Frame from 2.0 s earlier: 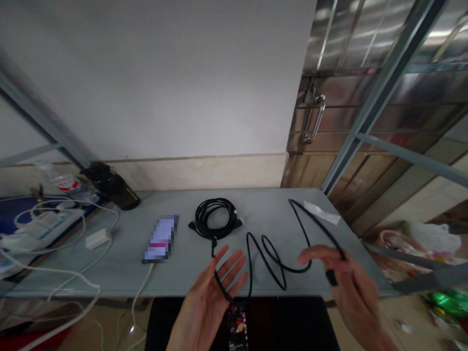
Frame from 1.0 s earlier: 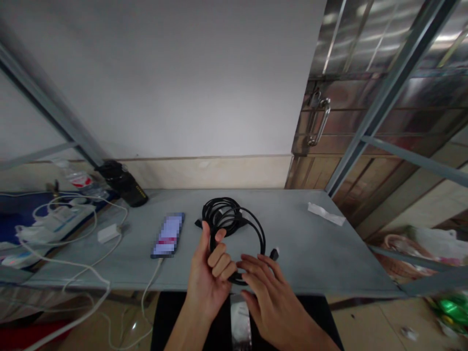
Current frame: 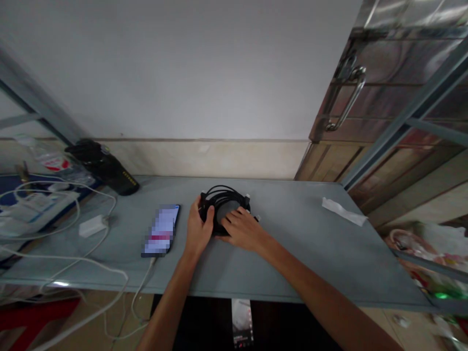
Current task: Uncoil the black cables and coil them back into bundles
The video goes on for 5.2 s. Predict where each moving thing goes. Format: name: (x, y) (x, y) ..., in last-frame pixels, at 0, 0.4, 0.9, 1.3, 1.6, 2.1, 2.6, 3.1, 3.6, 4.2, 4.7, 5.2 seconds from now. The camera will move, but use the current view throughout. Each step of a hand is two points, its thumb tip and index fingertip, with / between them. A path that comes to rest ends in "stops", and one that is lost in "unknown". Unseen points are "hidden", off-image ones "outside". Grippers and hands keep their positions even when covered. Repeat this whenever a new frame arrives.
black HDMI cable: (224, 208) (268, 216) (288, 219) stops
left hand: (211, 206)/(203, 195) (210, 205)/(211, 200) (215, 205)/(216, 205) (217, 206)/(218, 206) stops
right hand: (217, 239)/(226, 226) (266, 251)/(271, 238) (288, 254)/(288, 237) (273, 343)/outside (259, 332)/(253, 313) (251, 334)/(245, 304) (252, 320)/(243, 301) (251, 333)/(244, 304) (252, 319)/(242, 301) (251, 340)/(246, 299) (253, 322)/(244, 306) (253, 347)/(246, 307)

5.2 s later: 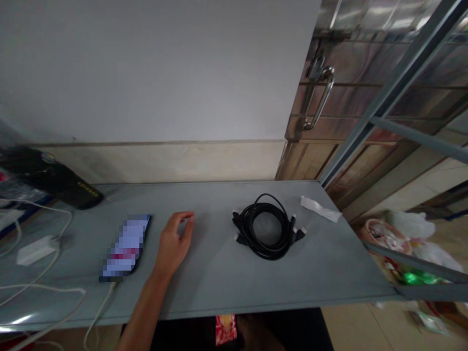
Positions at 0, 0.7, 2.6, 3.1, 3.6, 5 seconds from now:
black HDMI cable: (267, 224) (267, 224) (287, 212) (337, 173) (237, 242) (244, 275)
left hand: (193, 218)/(193, 215) (194, 219)/(195, 216) (192, 220)/(194, 217) (194, 222)/(196, 218) (221, 301)/(227, 262) (155, 272)/(172, 260)

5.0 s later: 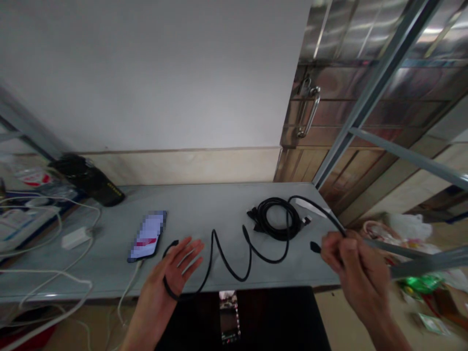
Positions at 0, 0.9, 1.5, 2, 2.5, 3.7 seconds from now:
black HDMI cable: (245, 255) (221, 240) (213, 236) (213, 231) stops
left hand: (178, 247)/(189, 241) (202, 220)/(212, 223) (200, 229)/(194, 220) (191, 229)/(184, 223) (184, 229)/(180, 226) (287, 243)/(285, 232)

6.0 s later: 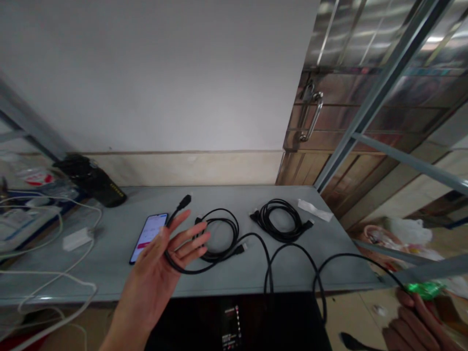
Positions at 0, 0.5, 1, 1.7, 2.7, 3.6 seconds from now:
black HDMI cable: (274, 255) (278, 273) (228, 276) (206, 204) (217, 236) (217, 230)
left hand: (172, 228)/(186, 215) (208, 258)/(223, 240) (218, 263)/(221, 241) unknown

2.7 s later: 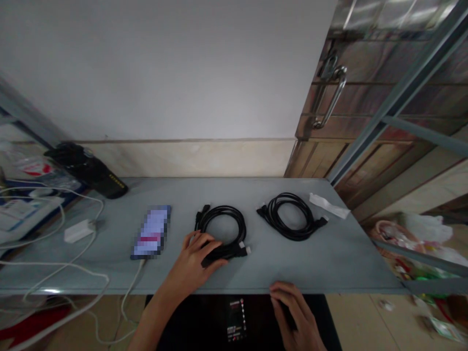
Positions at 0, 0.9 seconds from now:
left hand: (225, 259)/(223, 246) (218, 244)/(217, 227)
right hand: (278, 303)/(270, 299) (258, 319)/(252, 316)

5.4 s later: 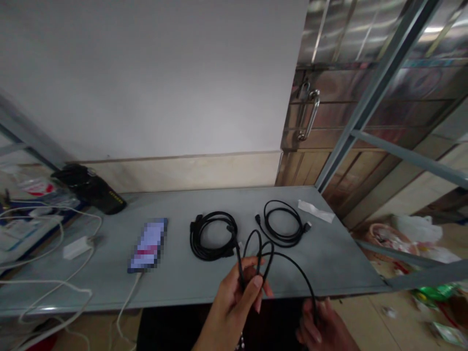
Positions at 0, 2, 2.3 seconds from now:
black HDMI cable: (262, 261) (242, 260) (186, 235)
left hand: (262, 274)/(267, 268) (239, 251)/(250, 247) (200, 236)/(205, 218)

